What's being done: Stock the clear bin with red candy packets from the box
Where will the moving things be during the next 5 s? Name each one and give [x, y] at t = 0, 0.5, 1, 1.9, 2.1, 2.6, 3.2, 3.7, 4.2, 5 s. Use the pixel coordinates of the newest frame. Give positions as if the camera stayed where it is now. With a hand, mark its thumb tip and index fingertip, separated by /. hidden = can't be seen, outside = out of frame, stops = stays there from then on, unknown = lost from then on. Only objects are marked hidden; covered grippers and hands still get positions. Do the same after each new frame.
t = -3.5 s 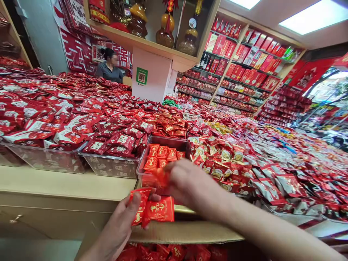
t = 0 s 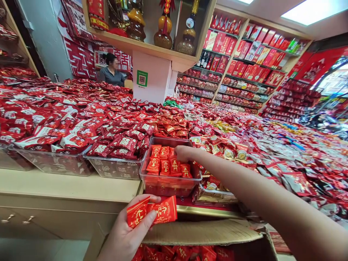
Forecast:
bunch of red candy packets: [151, 211] [151, 210] [146, 200] [134, 196] [135, 198] [135, 192] [138, 192] [138, 195] [143, 196] [150, 202]
left hand: [156, 209]/[157, 200] [155, 208]/[156, 198] [151, 205]/[148, 191] [136, 193]/[140, 182] [143, 190]/[145, 180] [142, 187]/[137, 179] [143, 187]/[137, 181] [144, 189]/[138, 181] [147, 186]/[145, 178] [154, 191]/[151, 180]
right hand: [170, 157]/[172, 157] [171, 167]/[171, 164] [174, 174]/[172, 172] [163, 192]/[154, 182] [160, 203]/[152, 186] [166, 155]/[168, 156] [162, 161]/[162, 164] [163, 150]/[164, 150] [146, 171]/[150, 173] [166, 161]/[168, 160]

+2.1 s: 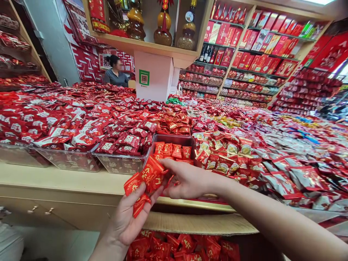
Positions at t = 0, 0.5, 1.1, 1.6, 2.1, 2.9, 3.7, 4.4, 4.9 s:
bunch of red candy packets: [138, 190] [138, 185] [141, 185] [141, 188] [146, 189] [153, 194] [152, 192] [152, 191] [156, 193]
left hand: [146, 183]/[147, 174] [145, 180]/[140, 173] [146, 180]/[141, 175] [147, 182]/[141, 175] [149, 179]/[148, 173] [156, 184]/[154, 174] [155, 184]/[151, 174] [159, 189]/[155, 177] [161, 189]/[157, 181]
right hand: [160, 194]/[154, 179] [168, 150]/[169, 152] [165, 157]/[165, 159] [165, 146]/[166, 146] [148, 165]/[151, 167] [168, 157]/[170, 156] [165, 154]/[167, 154] [168, 198]/[157, 192] [169, 190]/[170, 190]

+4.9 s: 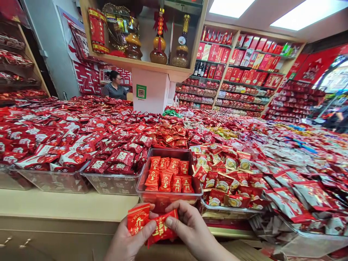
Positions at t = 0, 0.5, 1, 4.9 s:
left hand: [156, 219]/[152, 207] [159, 224]/[152, 209] [162, 223]/[158, 211] [165, 166]/[165, 160]
right hand: [166, 219]/[167, 218] [163, 225]/[164, 221] [162, 233]/[167, 223] outside

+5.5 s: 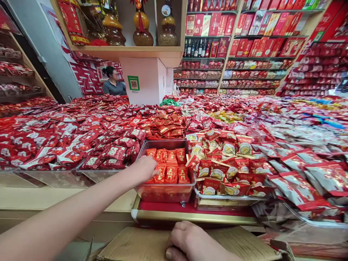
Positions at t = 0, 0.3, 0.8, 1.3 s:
red candy packet with gold lettering: hidden [156, 171] [157, 204] [160, 203]
left hand: [158, 171]/[154, 170] [158, 175]/[158, 168] [159, 189]/[156, 183] [171, 224]/[172, 204]
right hand: [171, 257]/[168, 254] [168, 257]/[169, 252] [162, 213]/[160, 206] [166, 212]/[165, 209]

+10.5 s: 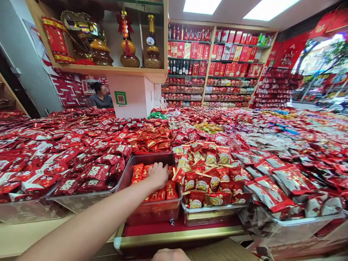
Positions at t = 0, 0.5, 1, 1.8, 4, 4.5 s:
left hand: [170, 173]/[168, 167] [157, 176]/[157, 171] unknown

